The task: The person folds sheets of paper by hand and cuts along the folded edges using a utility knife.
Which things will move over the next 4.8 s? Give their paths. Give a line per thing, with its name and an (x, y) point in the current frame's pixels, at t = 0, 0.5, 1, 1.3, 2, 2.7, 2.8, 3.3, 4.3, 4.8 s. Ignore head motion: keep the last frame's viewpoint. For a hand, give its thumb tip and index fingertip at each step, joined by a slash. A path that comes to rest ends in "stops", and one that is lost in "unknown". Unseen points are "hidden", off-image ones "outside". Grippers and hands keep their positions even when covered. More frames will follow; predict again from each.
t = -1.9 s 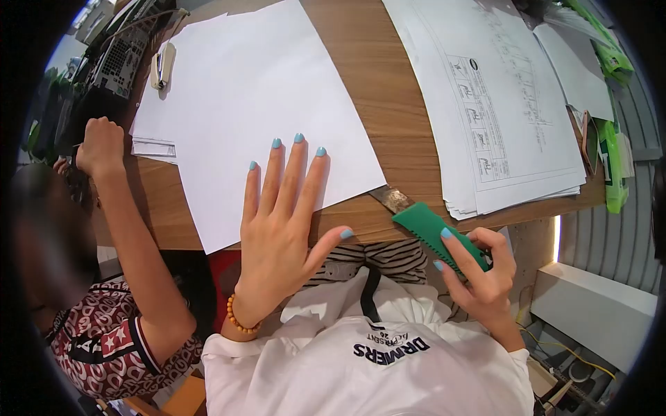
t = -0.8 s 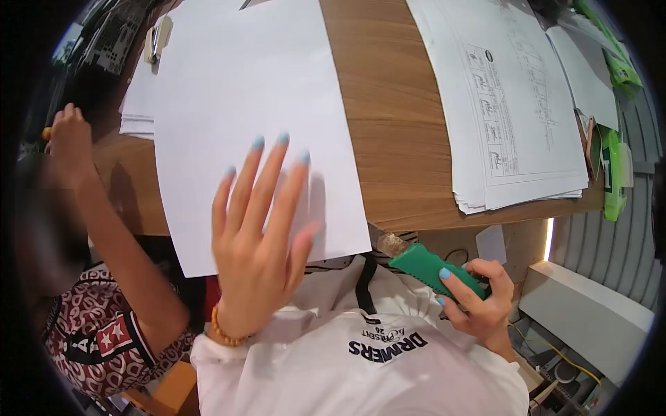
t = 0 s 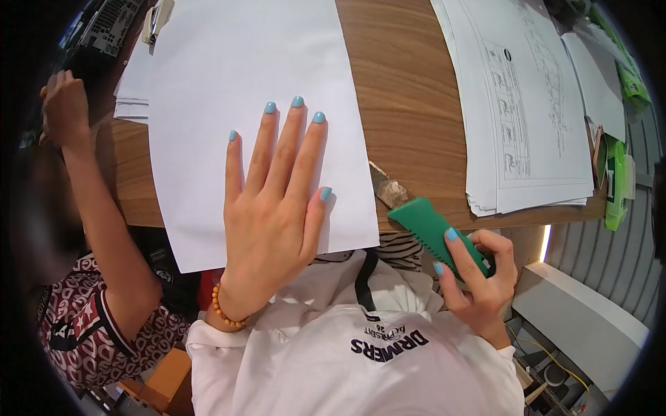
green utility knife: (429, 225) (423, 168) (406, 78) (383, 21) (489, 27) stops
folded blank white paper: (258, 120) (246, 102) (247, 86) (242, 81) (230, 98) (341, 174) (337, 172) (336, 181) (337, 177) (343, 188)
left hand: (313, 190)/(318, 123) (310, 194)/(314, 123) (317, 195)/(314, 128) (319, 195)/(316, 128) (298, 187)/(294, 118) (252, 256)/(228, 216) (231, 245)/(182, 198) (299, 191)/(275, 111) (294, 174)/(279, 116) (288, 168)/(288, 112)
right hand: (441, 266)/(445, 236) (439, 215)/(445, 174) (426, 111)/(426, 64) (402, 41)/(401, 4) (373, 244)/(349, 217) (470, 132)/(466, 100) (445, 125)/(442, 99) (406, 110)/(419, 93) (455, 108)/(446, 75) (408, 106)/(412, 71)

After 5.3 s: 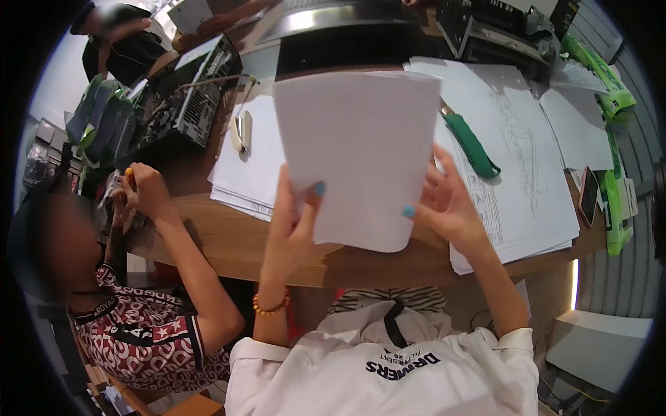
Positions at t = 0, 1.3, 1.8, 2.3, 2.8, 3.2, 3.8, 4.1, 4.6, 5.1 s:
folded blank white paper: (359, 161) (370, 140) (363, 163) (349, 137) (351, 179) (349, 180) (362, 201) (363, 196) (357, 202) (342, 200)
left hand: (314, 193)/(306, 166) (336, 176)/(338, 165) (325, 169)/(336, 169) (316, 187)/(322, 183) (319, 193)/(325, 190) (310, 194)/(317, 189) (328, 199)/(327, 207) (326, 202)/(326, 210) (318, 198)/(315, 194) (309, 195)/(305, 188)
right hand: (411, 194)/(425, 145) (380, 174)/(383, 153) (376, 183)/(384, 165) (373, 181)/(381, 157) (367, 194)/(368, 177) (367, 180)/(371, 162) (354, 153)/(354, 114) (373, 141)/(371, 123) (346, 125)/(355, 115) (335, 125)/(346, 116)

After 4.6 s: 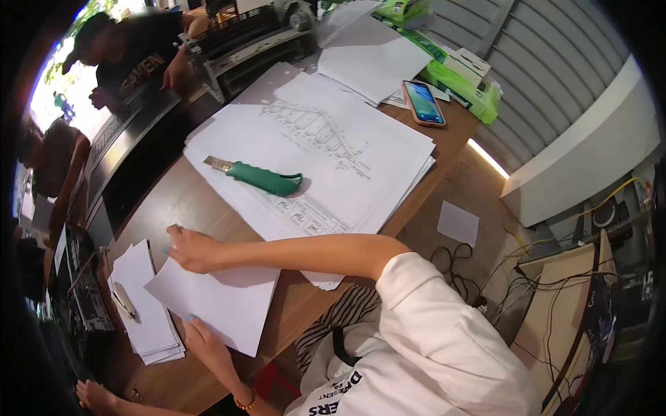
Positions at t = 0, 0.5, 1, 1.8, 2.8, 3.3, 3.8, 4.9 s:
green utility knife: (255, 177) (255, 177) (255, 177) (255, 177) (255, 177) (255, 177) (255, 177) (347, 257)
folded blank white paper: (221, 296) (215, 300) (212, 302) (214, 293) (215, 288) (213, 293) (217, 291) (224, 314)
left hand: (191, 317)/(192, 313) (187, 318)/(186, 312) (185, 320)/(177, 314) (191, 319)/(183, 311) (194, 318)/(199, 316) (194, 318)/(196, 314) (196, 316)/(202, 319) (248, 294)/(208, 274)
right hand: (166, 249)/(169, 232) (165, 251)/(168, 234) (157, 259)/(153, 230) (213, 279)/(197, 250) (356, 95)/(371, 73) (210, 290)/(200, 259) (165, 217)/(165, 213) (355, 262)/(338, 245)

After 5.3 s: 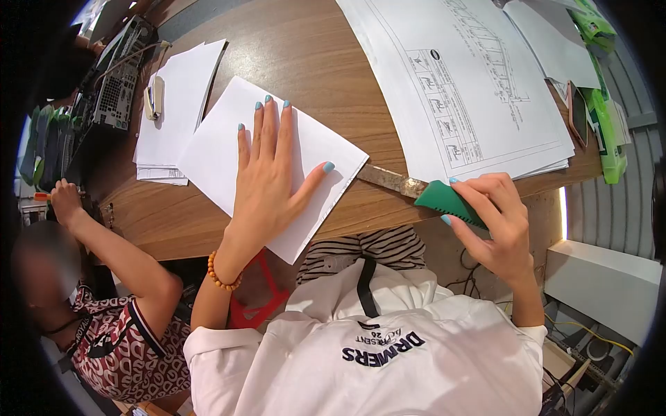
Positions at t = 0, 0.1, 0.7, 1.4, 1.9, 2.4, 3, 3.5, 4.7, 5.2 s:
green utility knife: (447, 201) (444, 201) (422, 250) (397, 214) (358, 174) (311, 113) (342, 61) (323, 63) (360, 53) (403, 57)
folded blank white paper: (273, 166) (272, 168) (273, 192) (267, 183) (259, 181) (251, 178) (222, 189) (120, 153) (159, 97) (166, 90)
left hand: (321, 166)/(284, 110) (320, 169)/(281, 112) (322, 223)/(282, 150) (326, 225)/(283, 150) unknown
right hand: (456, 218)/(461, 187) (454, 219)/(458, 188) (428, 267)/(435, 241) (417, 236)/(419, 209) (388, 195)/(387, 162) (338, 134)/(337, 103) (373, 67)/(378, 40) (352, 78)/(347, 50) (398, 110)/(395, 85) (422, 104)/(437, 72)

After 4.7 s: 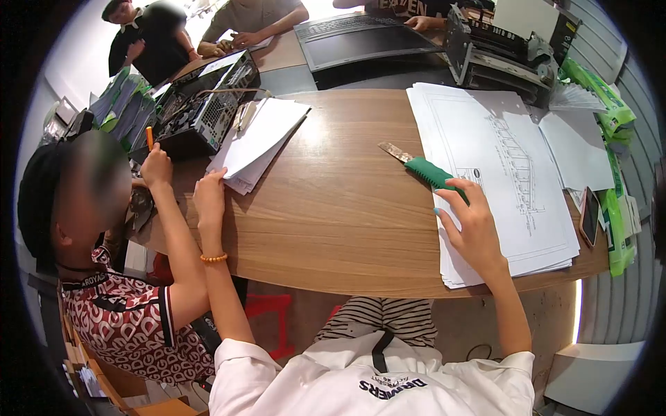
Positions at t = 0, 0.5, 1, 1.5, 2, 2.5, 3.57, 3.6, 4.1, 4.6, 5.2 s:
green utility knife: (429, 174) (441, 179) (395, 184) stops
large white sheet with roof drawing: (497, 177) (497, 177) (497, 177) (513, 245) (498, 226) (486, 211) (488, 217) (488, 217) (487, 216) (485, 217) (490, 220)
left hand: (220, 179)/(222, 169) (254, 169)/(251, 167) (281, 175)/(270, 178) (368, 214)/(381, 193) (489, 279)/(486, 261) (454, 207)/(440, 174) unknown
right hand: (442, 213)/(443, 195) (459, 211)/(474, 188) (414, 251)/(430, 221) (517, 335)/(519, 320) (561, 225)/(563, 203) (510, 261)/(521, 228) (502, 252)/(519, 224) unknown

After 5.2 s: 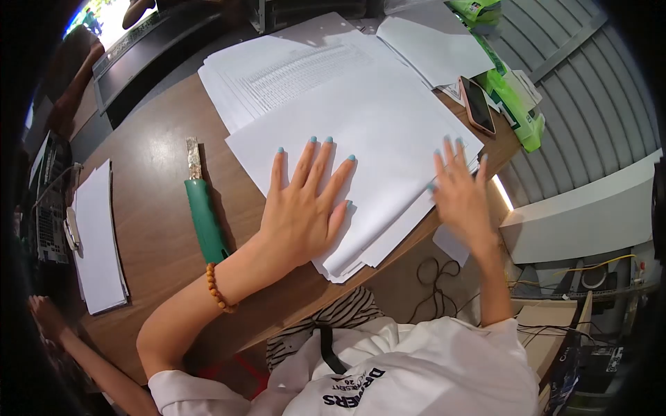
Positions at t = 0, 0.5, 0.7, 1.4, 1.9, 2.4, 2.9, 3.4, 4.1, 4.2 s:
large white sheet with roof drawing: (356, 161) (345, 164) (344, 165) (346, 161) (373, 77) (349, 235) (352, 158) (351, 158) (344, 162) (343, 162)
left hand: (337, 204)/(347, 158) (335, 203)/(347, 158) (336, 203)/(347, 158) (338, 201)/(346, 158) (261, 94)/(177, 9) (274, 263)/(303, 246) (314, 142)/(300, 99) (388, 197)/(401, 159) (385, 202)/(397, 161) (385, 202)/(396, 161)
right hand: (433, 183)/(444, 151) (351, 300)/(353, 248) (332, 329)/(325, 281) (479, 173)/(456, 163) (464, 134)/(457, 128) (426, 246)/(414, 240) (421, 188)/(428, 191) (416, 188)/(425, 165) (413, 194)/(414, 176) (413, 194)/(413, 176)

